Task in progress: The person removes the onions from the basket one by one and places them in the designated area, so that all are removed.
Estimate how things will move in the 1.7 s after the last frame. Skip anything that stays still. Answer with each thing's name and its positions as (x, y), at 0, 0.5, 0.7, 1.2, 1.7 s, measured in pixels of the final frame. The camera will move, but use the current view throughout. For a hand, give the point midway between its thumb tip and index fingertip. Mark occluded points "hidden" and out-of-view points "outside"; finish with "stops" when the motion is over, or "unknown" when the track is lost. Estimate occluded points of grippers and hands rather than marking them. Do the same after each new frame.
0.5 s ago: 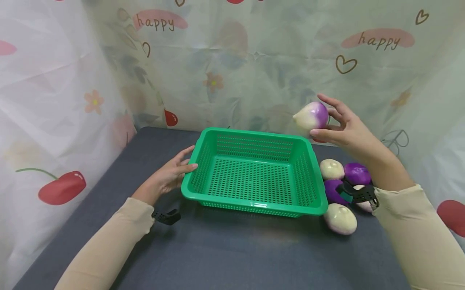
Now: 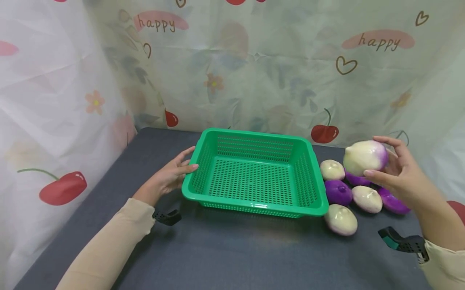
white and purple onion: (365, 158) (380, 198) (381, 208) (378, 222) (374, 222)
right hand: (364, 156) (376, 194) (376, 204) (375, 218) (373, 222)

